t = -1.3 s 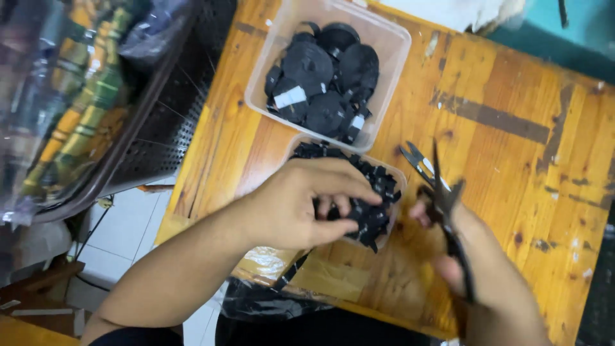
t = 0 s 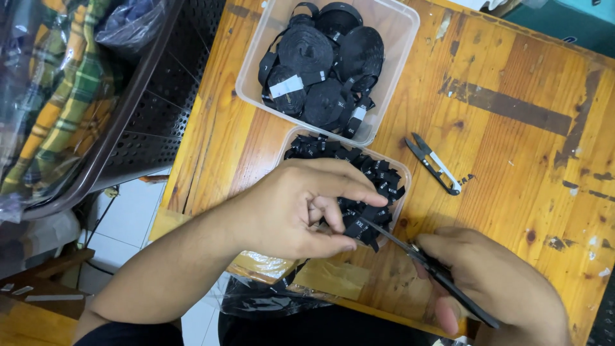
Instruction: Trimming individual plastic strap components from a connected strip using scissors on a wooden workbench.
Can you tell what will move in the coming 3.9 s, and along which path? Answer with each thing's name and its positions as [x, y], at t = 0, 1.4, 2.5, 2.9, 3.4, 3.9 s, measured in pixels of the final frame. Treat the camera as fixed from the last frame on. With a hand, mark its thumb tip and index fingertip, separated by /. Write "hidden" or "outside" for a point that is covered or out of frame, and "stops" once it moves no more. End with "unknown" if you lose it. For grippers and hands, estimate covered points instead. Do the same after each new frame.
large black scissors: [428, 261] [437, 242] [419, 254] [420, 253] [428, 249] [428, 248]
long black label strip: [300, 263] [284, 254] [286, 269] [286, 268] [283, 255] [281, 253]
left hand: [355, 247]/[382, 203] [349, 197]/[352, 172] [350, 239]/[376, 202] [348, 236]/[377, 200] [336, 204]/[356, 179] [340, 194]/[338, 197]
right hand: [454, 318]/[439, 282] [453, 288]/[437, 259] [416, 331]/[437, 272] [401, 304]/[440, 276] [415, 307]/[445, 263] [414, 319]/[450, 264]

